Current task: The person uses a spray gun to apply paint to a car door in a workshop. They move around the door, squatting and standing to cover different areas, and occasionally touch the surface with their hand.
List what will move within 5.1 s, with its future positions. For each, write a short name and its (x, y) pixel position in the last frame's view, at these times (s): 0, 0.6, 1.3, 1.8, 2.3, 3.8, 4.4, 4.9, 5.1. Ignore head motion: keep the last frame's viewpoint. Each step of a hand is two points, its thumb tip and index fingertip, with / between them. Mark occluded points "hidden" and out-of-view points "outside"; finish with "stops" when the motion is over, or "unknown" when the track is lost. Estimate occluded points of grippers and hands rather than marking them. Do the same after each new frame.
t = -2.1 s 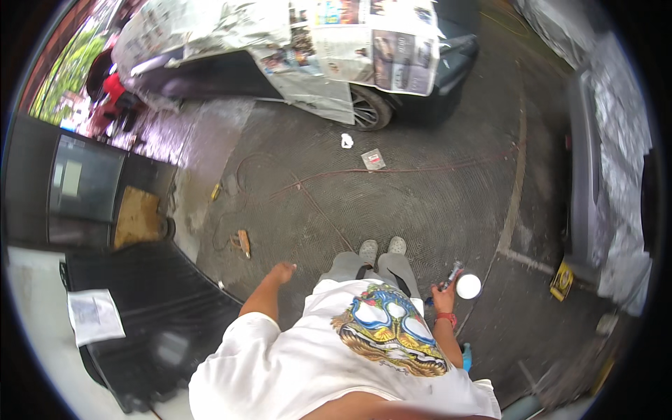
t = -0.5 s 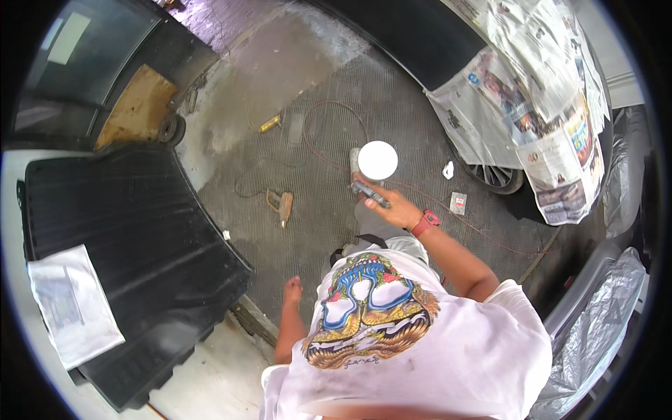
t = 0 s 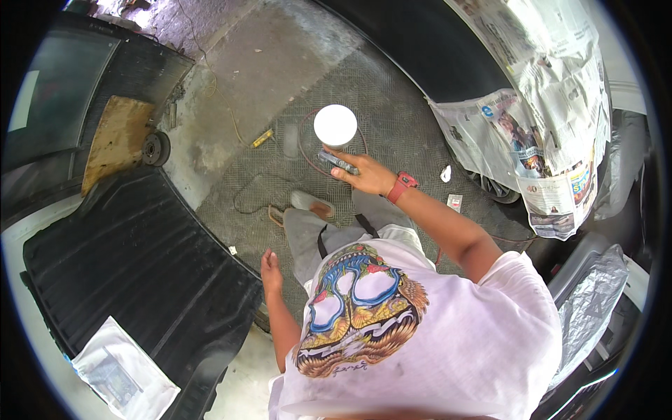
metal spray gun with paint cup: (335, 146) (239, 139) (206, 112) (185, 75) (178, 9) outside outside outside (183, 57)
red air hose: (307, 155) (255, 128) (227, 104) (213, 59) outside outside outside (166, 3) outside
left hand: (273, 255)/(271, 251) (211, 231)/(216, 231) (221, 227)/(225, 229) (198, 148)/(205, 145) (212, 60)/(215, 56) (167, 21)/(176, 27) outside (189, 19)/(186, 33) (184, 34)/(181, 48)
right hand: (332, 173)/(328, 152) (233, 163)/(244, 143) (193, 135)/(212, 120) (171, 91)/(188, 87) (166, 19)/(178, 27) outside outside outside (175, 49)/(186, 56)

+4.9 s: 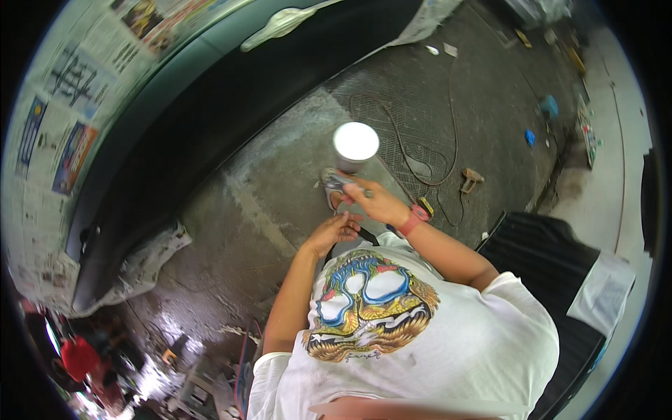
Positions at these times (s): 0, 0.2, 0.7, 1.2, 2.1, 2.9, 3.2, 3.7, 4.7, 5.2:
metal spray gun with paint cup: (348, 169) (437, 194) (468, 193) (469, 189) (482, 205) (488, 217) (494, 215) (499, 164) (489, 136) (195, 267)
red air hose: (418, 176) (379, 159) (460, 168) (503, 190) (511, 188) (512, 187) (514, 188) (512, 197) (388, 247) (425, 182)
left hand: (346, 212)/(360, 221) (365, 221)/(374, 231) (431, 226)/(428, 236) (456, 228)/(454, 235) (464, 235)/(460, 237) (470, 240)/(466, 238) (474, 243)/(471, 240) (496, 218)/(489, 199) (497, 163)/(460, 124) (188, 273)/(211, 250)
right hand: (346, 188)/(339, 177) (430, 201)/(419, 203) (465, 210)/(453, 193) (473, 215)/(454, 194) (492, 234)/(471, 213) (499, 245)/(478, 226) (504, 242)/(482, 223) (504, 190)/(486, 167) (409, 195)/(389, 207) (459, 143)/(449, 146)

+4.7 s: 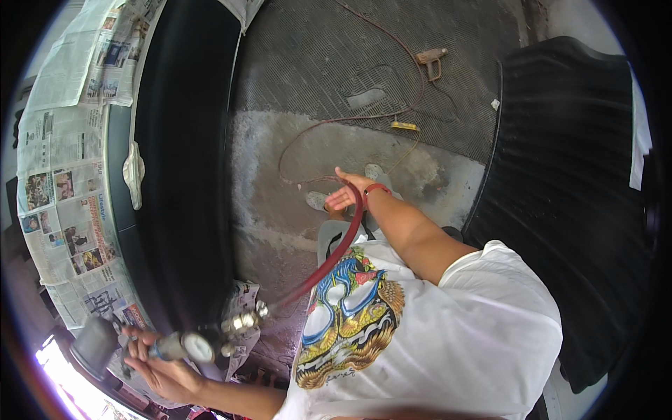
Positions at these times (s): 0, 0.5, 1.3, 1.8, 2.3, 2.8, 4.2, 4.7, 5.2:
metal spray gun with paint cup: (124, 349) (163, 361) (196, 209) (199, 189) (296, 104) (377, 13) (283, 18) (271, 34) (277, 20)
red air hose: (355, 226) (335, 149) (485, 214) (424, 189) (455, 43) outside hidden hidden hidden
left hand: (127, 357)/(127, 334) (162, 364)/(166, 353) (208, 218)/(220, 213) (219, 191)/(231, 180) (274, 129)/(339, 120) (302, 117)/(317, 113) (270, 87)/(267, 79) (250, 87)/(252, 74) (257, 43)/(259, 29)
right hand: (337, 167)/(336, 185) (334, 80)/(333, 89) (530, 182)/(532, 175) (460, 186)/(475, 188) (289, 153)/(286, 110) (354, 26)/(374, 15) (282, 20)/(279, 22) (272, 33)/(269, 41) (277, 15)/(277, 28)

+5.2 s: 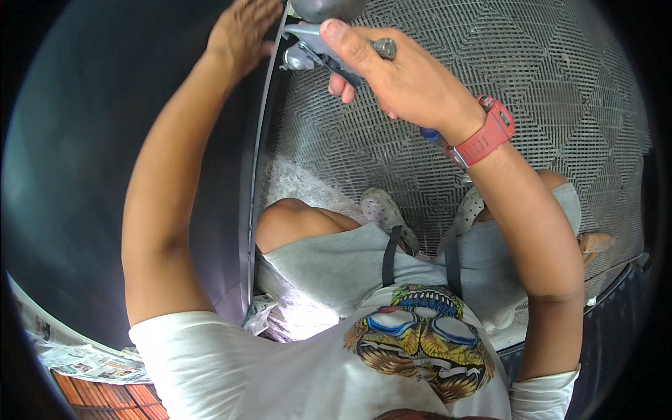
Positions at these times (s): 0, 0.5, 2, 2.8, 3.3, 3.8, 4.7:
metal spray gun with paint cup: (320, 40) (321, 29) (310, 28) (314, 27) (306, 33) (303, 41) (318, 16)
left hand: (270, 53)/(276, 13) (258, 160)/(259, 119) (352, 128)/(324, 99) (266, 82)/(231, 124) (285, 102)/(240, 116) (325, 44)/(268, 43) (252, 97)/(211, 135)
right hand: (322, 29)/(324, 64) (310, 22)/(313, 54) (303, 42)/(299, 43) (306, 46)/(305, 41) (304, 41)/(300, 42) (299, 43)/(291, 44) (314, 17)/(311, 27)

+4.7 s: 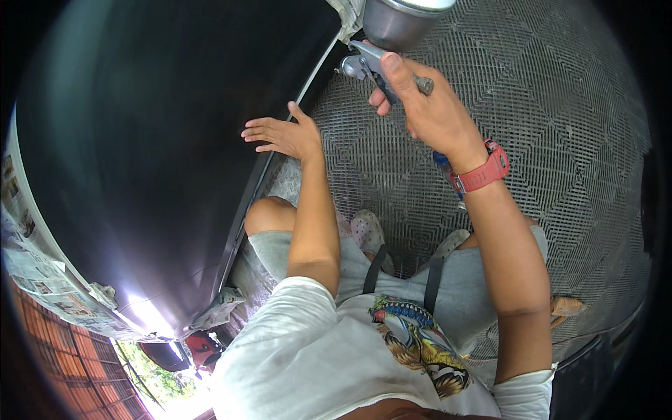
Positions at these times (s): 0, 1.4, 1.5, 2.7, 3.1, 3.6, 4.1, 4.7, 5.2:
metal spray gun with paint cup: (378, 55) (383, 53) (383, 54) (379, 53) (365, 65) (388, 40) (413, 15) (390, 30) (408, 21)
red air hose: hidden hidden hidden (466, 236) (456, 248) (438, 269) (451, 252) (457, 251) (457, 236)
left hand: (295, 97)/(249, 116) (340, 89)/(301, 71) (333, 100)/(293, 86) (353, 35)/(306, 18) (204, 93)/(160, 125) outside (89, 208)/(85, 238) unknown
right hand: (379, 57)/(368, 59) (394, 49)/(374, 56) (392, 51)/(374, 58) (390, 56)/(365, 69) (373, 75)/(345, 70) (436, 56)/(367, 45) (445, 20)/(393, 49) (421, 40)/(376, 65) (437, 21)/(393, 46)

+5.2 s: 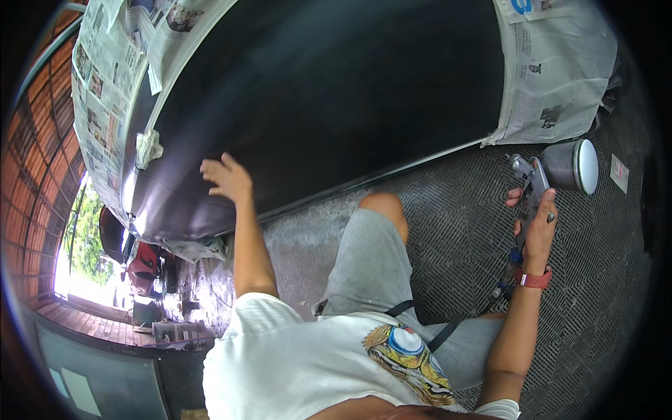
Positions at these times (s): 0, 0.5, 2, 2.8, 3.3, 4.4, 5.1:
metal spray gun with paint cup: (541, 175) (527, 175) (533, 178) (507, 183) (517, 187) (532, 188) (529, 188)
left hand: (225, 153)/(203, 163) (263, 134)/(231, 128) (262, 139)/(234, 148) (379, 156)/(377, 156) (468, 158)/(436, 152) (476, 166)/(457, 134) (462, 171)/(451, 139)
right hand: (554, 187)/(523, 180) (539, 185)/(508, 189) (541, 187)/(516, 183) (510, 191)/(496, 178) (521, 195)/(502, 189) (536, 195)/(518, 181) (533, 194)/(509, 194)

